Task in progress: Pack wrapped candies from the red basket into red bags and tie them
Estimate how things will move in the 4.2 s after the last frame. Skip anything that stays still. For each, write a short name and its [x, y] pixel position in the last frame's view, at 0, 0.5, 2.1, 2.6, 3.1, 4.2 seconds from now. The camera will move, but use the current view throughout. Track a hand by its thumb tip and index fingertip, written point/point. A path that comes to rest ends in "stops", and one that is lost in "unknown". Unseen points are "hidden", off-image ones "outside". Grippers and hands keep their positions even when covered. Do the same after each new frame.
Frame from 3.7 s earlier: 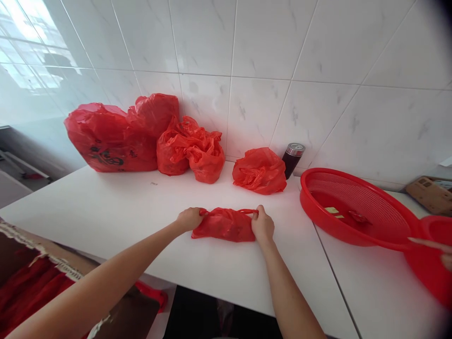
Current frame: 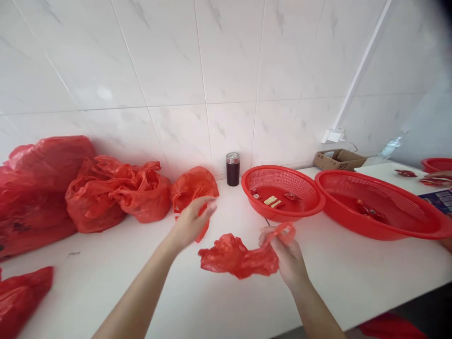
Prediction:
small red plastic bag: [240, 257] [224, 243] hidden hidden [238, 301] [211, 279]
handful of gold and red wrapped candies: [271, 202] [271, 202] [271, 202] [277, 208] [283, 215] [231, 264]
left hand: [213, 206]/[214, 201] [185, 261]/[192, 260] unknown
right hand: [271, 235]/[261, 234] [282, 227]/[276, 222] [290, 241]/[282, 228] unknown

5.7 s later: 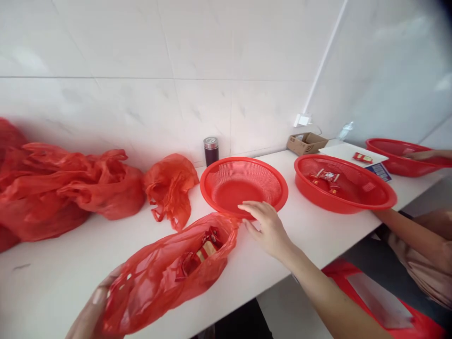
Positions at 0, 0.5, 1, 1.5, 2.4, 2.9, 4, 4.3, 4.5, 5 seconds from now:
small red plastic bag: hidden [154, 273] [136, 309] [134, 288] [93, 303] [103, 270] [121, 281] [136, 278] [141, 262] [148, 254]
right hand: [249, 218]/[240, 208] [223, 204]/[220, 186] [153, 193]/[139, 193] [172, 173]/[168, 173] [136, 211]/[137, 209] [131, 209]/[126, 209] [171, 210]/[172, 219] [161, 224]/[161, 229] [170, 216]/[172, 220] [173, 219]/[175, 222]

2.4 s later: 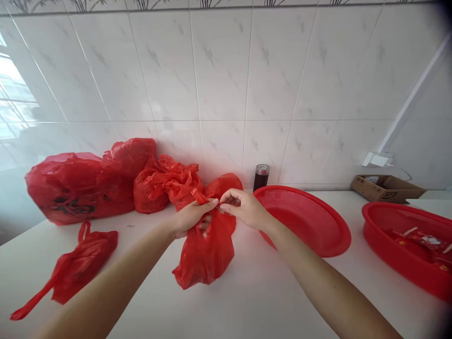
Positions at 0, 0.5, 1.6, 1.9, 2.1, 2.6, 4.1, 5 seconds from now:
small red plastic bag: [206, 250] [213, 232] [198, 253] [202, 258] [204, 248] [204, 246] [99, 263] [98, 263]
red plastic basket: [411, 245] [411, 245] [411, 245] [411, 245] [411, 245] [411, 245] hidden outside
left hand: [220, 199]/[216, 212] [216, 219]/[219, 217] [176, 244]/[182, 252] [194, 235]/[196, 243] [187, 235]/[189, 246] [190, 245]/[186, 243] [112, 253]/[100, 243] [255, 222]/[247, 216]
right hand: [222, 206]/[221, 205] [225, 203]/[219, 202] [227, 217]/[225, 224] [217, 225]/[215, 230] [223, 222]/[222, 227] [222, 226]/[222, 229] [230, 220]/[233, 217] [446, 274]/[447, 269]

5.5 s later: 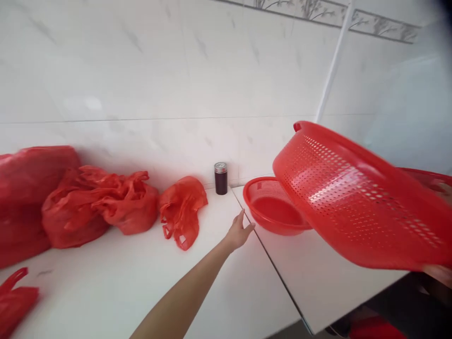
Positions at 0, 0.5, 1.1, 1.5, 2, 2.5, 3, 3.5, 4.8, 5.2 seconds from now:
small red plastic bag: [182, 226] [174, 242] [162, 266] [178, 261] [165, 274] [141, 319] [143, 335] [188, 319] [195, 306] [178, 321]
red plastic basket: [274, 205] [294, 204] stops
red plastic basket: [307, 234] [229, 257] [239, 225] stops
handful of assorted wrapped candies: hidden [210, 256] [210, 256] [210, 256] [210, 256] [210, 256] [242, 242] [255, 236] [212, 229] [164, 312]
left hand: [253, 221]/[243, 209] [178, 237]/[176, 232] [140, 273]/[159, 256] [179, 300]/[180, 279] [128, 301]/[135, 310] [113, 312]/[125, 310] [88, 326]/[97, 300] [104, 324]/[127, 296] [141, 291]/[154, 279] [125, 308]/[135, 293]

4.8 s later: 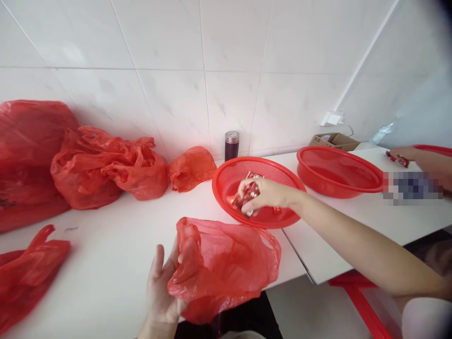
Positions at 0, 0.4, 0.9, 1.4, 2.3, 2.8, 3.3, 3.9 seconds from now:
small red plastic bag: [225, 266] [208, 276] [209, 274] [206, 279] [183, 290] [158, 316] [129, 319] [104, 337]
handful of assorted wrapped candies: [245, 197] [205, 271] [205, 269] [204, 282] [197, 293] [161, 308] hidden hidden
red and orange wrapped candies: [277, 209] [277, 209] [266, 203] [199, 255] hidden hidden hidden hidden
red and white wrapped candy: [254, 176] [254, 176] [254, 176] [254, 176] [185, 269] hidden hidden hidden
left hand: [167, 251]/[178, 241] [153, 264]/[161, 253] [153, 268]/[162, 252] [149, 264]/[158, 251] [135, 280]/[134, 283] [91, 332]/[100, 298] [13, 287]/outside [155, 240]/[169, 227]
right hand: [242, 213]/[240, 203] [219, 236]/[213, 219] [268, 213]/[259, 205] [209, 245]/[201, 232] [180, 297]/[168, 267] [245, 256]/[251, 253] [226, 211]/[231, 213] [96, 221]/[86, 220]

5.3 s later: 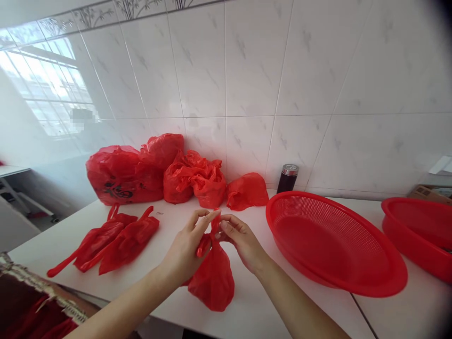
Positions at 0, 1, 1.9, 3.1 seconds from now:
small red plastic bag: [212, 273] [214, 263] [219, 250] [188, 245]
left hand: [208, 238]/[223, 213] [201, 237]/[202, 246] [202, 249]/[198, 245] [182, 231]/[188, 229]
right hand: [221, 224]/[213, 220] [230, 233]/[224, 232] [237, 226]/[236, 226] [247, 217]/[244, 224]

